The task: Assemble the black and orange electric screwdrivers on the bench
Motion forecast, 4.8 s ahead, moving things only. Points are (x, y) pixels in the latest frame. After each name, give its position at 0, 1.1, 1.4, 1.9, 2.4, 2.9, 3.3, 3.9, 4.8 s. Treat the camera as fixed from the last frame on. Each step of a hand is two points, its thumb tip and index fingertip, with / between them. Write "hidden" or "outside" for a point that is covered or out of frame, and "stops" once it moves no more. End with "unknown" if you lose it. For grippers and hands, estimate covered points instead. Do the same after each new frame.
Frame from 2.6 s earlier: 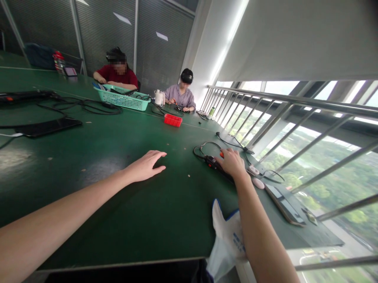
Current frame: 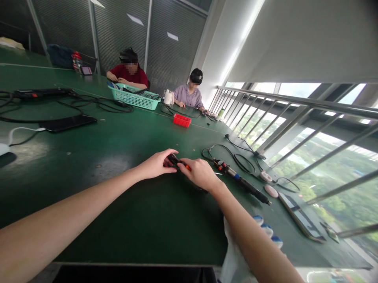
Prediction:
orange-handled manual screwdriver: (188, 167) (237, 159) (234, 162) (233, 160) (232, 161) (233, 161) (220, 157) (221, 161) (239, 168)
black electric screwdriver casing half: (177, 162) (200, 166) (200, 166) (200, 166) (200, 166) (200, 166) (200, 166) (211, 157) (231, 170)
black and orange corded electric screwdriver: (238, 178) (238, 178) (240, 175) (239, 176) (237, 176) (236, 175) (252, 187) stops
left hand: (177, 171)/(179, 154) (178, 167)/(180, 159) (178, 167)/(180, 163) (177, 167)/(179, 164) (175, 165)/(172, 162) (175, 167)/(171, 164) (176, 170)/(170, 152) (176, 168)/(176, 160) (176, 169)/(177, 160)
right hand: (180, 165)/(182, 165) (230, 159)/(230, 159) (229, 164)/(228, 164) (226, 164)/(229, 167) (227, 163)/(229, 165) (228, 164)/(230, 167) (215, 156)/(215, 156) (213, 169)/(216, 158) (234, 179)/(238, 170)

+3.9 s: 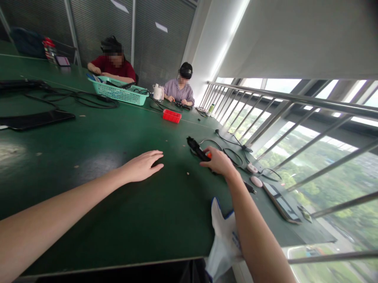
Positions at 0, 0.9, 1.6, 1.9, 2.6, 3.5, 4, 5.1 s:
orange-handled manual screwdriver: (209, 156) (227, 162) (211, 158) (189, 161) (174, 168) (187, 159) (195, 158) (193, 156)
black electric screwdriver casing half: (200, 153) (219, 164) (204, 156) (178, 153) (176, 155) (174, 152) (179, 154) (175, 158)
black and orange corded electric screwdriver: (239, 180) (239, 180) (205, 159) (177, 157) (176, 159) (174, 155) (178, 158) (174, 162)
left hand: (164, 165)/(164, 156) (164, 165)/(165, 157) (171, 172)/(170, 171) (163, 156)/(166, 149) (150, 146)/(157, 147) (154, 159)/(160, 159) (160, 153)/(166, 159) (165, 161)/(168, 154)
right hand: (202, 164)/(205, 153) (222, 173)/(226, 164) (209, 163)/(206, 154) (185, 160)/(179, 150) (169, 169)/(168, 169) (181, 158)/(181, 157) (191, 154)/(193, 154) (184, 155)/(185, 155)

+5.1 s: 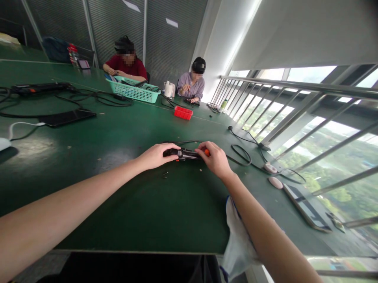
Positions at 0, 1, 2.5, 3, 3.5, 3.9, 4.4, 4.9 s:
orange-handled manual screwdriver: (207, 153) (191, 162) (199, 153) (194, 155) (195, 156) (177, 174) (174, 175) (186, 161)
black electric screwdriver casing half: (189, 154) (180, 152) (185, 155) (182, 155) (183, 155) (189, 156) stops
black and orange corded electric screwdriver: (189, 157) (180, 156) (186, 159) (183, 159) (183, 159) (191, 158) stops
left hand: (178, 157)/(181, 150) (176, 157)/(179, 145) (178, 164)/(183, 150) (177, 163)/(182, 150) (176, 163)/(181, 149) (166, 160)/(174, 149) (164, 158)/(166, 157) (177, 157)/(178, 155)
right hand: (197, 151)/(199, 151) (185, 158)/(182, 152) (193, 149)/(190, 147) (187, 153)/(185, 153) (188, 158)/(186, 153) (167, 177)/(166, 175) (166, 177)/(167, 176) (180, 158)/(179, 157)

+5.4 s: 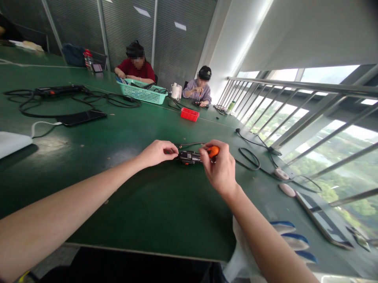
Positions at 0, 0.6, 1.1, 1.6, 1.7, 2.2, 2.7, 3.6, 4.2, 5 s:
orange-handled manual screwdriver: (213, 152) (202, 153) (201, 153) (201, 154) (199, 152) (220, 148) (214, 148) (214, 152) (198, 154) (218, 145)
black and orange corded electric screwdriver: (193, 160) (191, 162) (190, 162) (188, 162) (188, 161) (196, 161) (194, 160) (193, 160) (185, 160) (196, 161)
right hand: (200, 153)/(206, 146) (196, 154)/(201, 147) (195, 155)/(200, 149) (196, 154)/(200, 146) (194, 157)/(199, 147) (214, 147)/(221, 143) (207, 148)/(211, 138) (204, 153)/(213, 145) (190, 157)/(194, 147) (212, 146)/(218, 143)

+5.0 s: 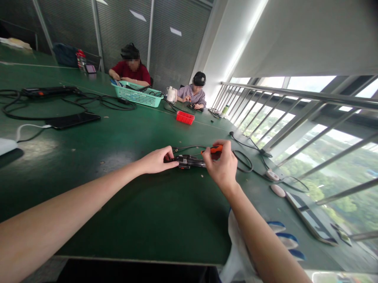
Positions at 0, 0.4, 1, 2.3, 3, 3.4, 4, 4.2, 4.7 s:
orange-handled manual screwdriver: (213, 149) (212, 150) (212, 153) (195, 157) (215, 151) (214, 153) (213, 155) (207, 156) (216, 163)
black electric screwdriver casing half: (191, 161) (192, 161) (192, 161) (181, 160) (192, 161) stops
black and orange corded electric screwdriver: (192, 164) (193, 164) (192, 164) (181, 164) (192, 164) stops
left hand: (179, 164)/(172, 160) (179, 165)/(172, 160) (178, 165)/(172, 160) (179, 168)/(179, 158) stops
right hand: (208, 150)/(213, 147) (207, 151)/(211, 148) (205, 154)/(211, 150) (189, 160)/(192, 150) (211, 148)/(216, 147) (209, 149)/(214, 148) (206, 154)/(211, 152) (202, 155)/(204, 153) (209, 157)/(205, 157)

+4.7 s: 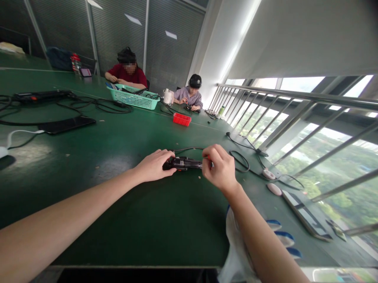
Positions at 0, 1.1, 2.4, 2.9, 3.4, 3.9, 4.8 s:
orange-handled manual screwdriver: (211, 164) (231, 159) (239, 144) (234, 143) (234, 144) (240, 149) (213, 151)
black electric screwdriver casing half: (188, 164) (224, 160) (228, 165) (228, 165) (228, 165) (228, 165) (197, 167)
black and orange corded electric screwdriver: (189, 167) (225, 163) (229, 168) (229, 168) (229, 168) (229, 168) (198, 170)
left hand: (175, 170)/(175, 160) (173, 167)/(175, 154) (174, 167)/(175, 155) (174, 167)/(175, 155) (174, 166)/(175, 155) (173, 167)/(175, 155) (178, 170)/(184, 161)
right hand: (205, 159)/(201, 159) (223, 165)/(232, 161) (233, 142)/(238, 138) (228, 141)/(234, 141) (230, 146)/(234, 139) (236, 148)/(237, 148) (207, 156)/(204, 149)

